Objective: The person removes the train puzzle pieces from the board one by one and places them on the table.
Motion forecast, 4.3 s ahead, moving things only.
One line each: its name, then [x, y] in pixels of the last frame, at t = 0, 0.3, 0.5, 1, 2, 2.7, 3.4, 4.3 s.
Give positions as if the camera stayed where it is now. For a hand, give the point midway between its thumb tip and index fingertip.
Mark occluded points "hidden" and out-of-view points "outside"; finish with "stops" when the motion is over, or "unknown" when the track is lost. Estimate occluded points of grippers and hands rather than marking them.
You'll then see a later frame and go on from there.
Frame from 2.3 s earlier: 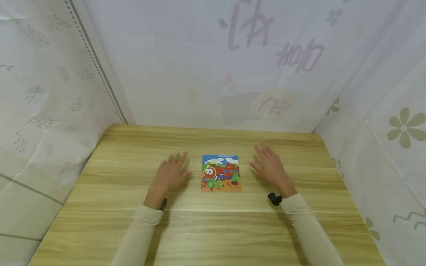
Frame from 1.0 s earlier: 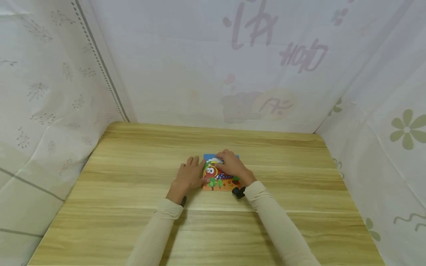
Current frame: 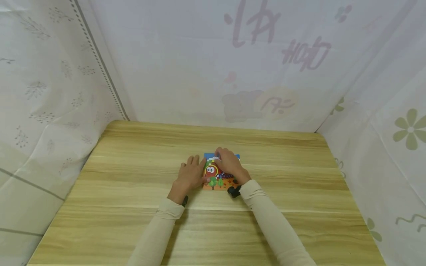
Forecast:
sky corner puzzle piece with yellow train top: [210, 159] [210, 159] [211, 158] [212, 158] [241, 157] [260, 159] stops
right hand: [210, 158] [210, 158] [210, 157] [210, 157] [240, 153] [259, 158] [258, 157] [249, 152]

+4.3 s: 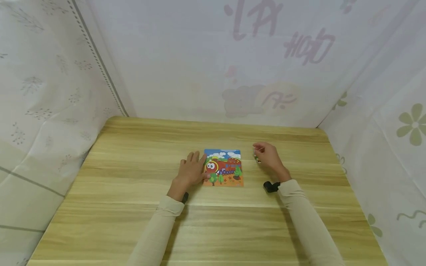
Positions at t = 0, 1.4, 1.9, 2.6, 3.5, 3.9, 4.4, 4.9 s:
right hand: [250, 148] [219, 155] stops

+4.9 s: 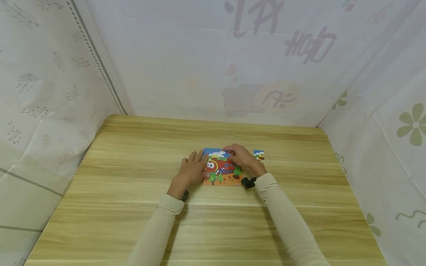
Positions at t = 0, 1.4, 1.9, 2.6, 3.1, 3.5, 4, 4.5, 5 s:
sky edge puzzle piece with clouds and green hills: [222, 154] [232, 153] [240, 154] [252, 155] [257, 154] [264, 154] [271, 154] stops
right hand: [219, 154] [231, 153] [240, 154] [251, 155] [257, 155] [264, 155] [271, 154] stops

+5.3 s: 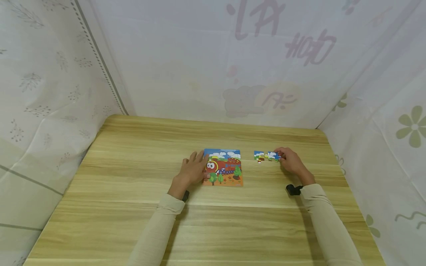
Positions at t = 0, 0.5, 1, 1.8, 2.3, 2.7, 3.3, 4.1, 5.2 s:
sky corner puzzle piece with cloud and red wagon: [235, 155] [235, 155] [235, 155] [235, 155] [235, 155] [234, 154] [234, 155] [233, 156] [259, 152]
right hand: [273, 156] [272, 152] [253, 153] [230, 158] [229, 158] [229, 157] [227, 156] [227, 160] [257, 153]

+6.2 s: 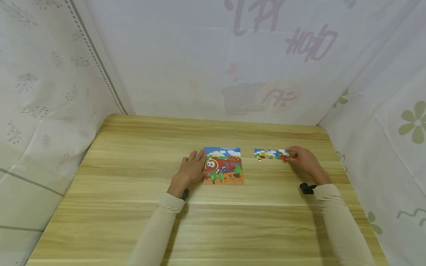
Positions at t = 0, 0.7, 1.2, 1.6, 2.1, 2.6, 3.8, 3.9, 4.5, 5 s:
train face puzzle piece: [210, 165] [210, 165] [210, 165] [210, 165] [210, 165] [210, 165] [211, 164] [211, 164] [212, 162] [227, 162]
right hand: [282, 156] [285, 157] [279, 154] [257, 155] [232, 157] [213, 161] [211, 164] [211, 164] [213, 162] [227, 162]

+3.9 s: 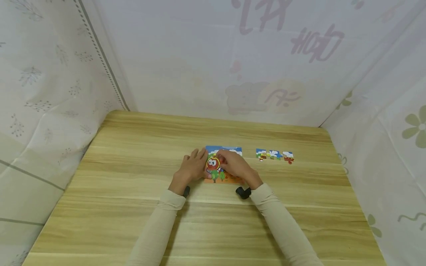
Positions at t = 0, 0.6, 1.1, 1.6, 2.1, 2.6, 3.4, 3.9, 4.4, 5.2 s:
train face puzzle piece: [212, 163] [214, 161] [228, 161] [240, 164] [251, 167] [260, 167] [261, 167] [261, 166] [260, 166] hidden
right hand: [212, 162] [214, 161] [229, 161] [241, 163] [252, 167] [261, 167] [263, 166] [262, 164] [252, 163] [235, 164]

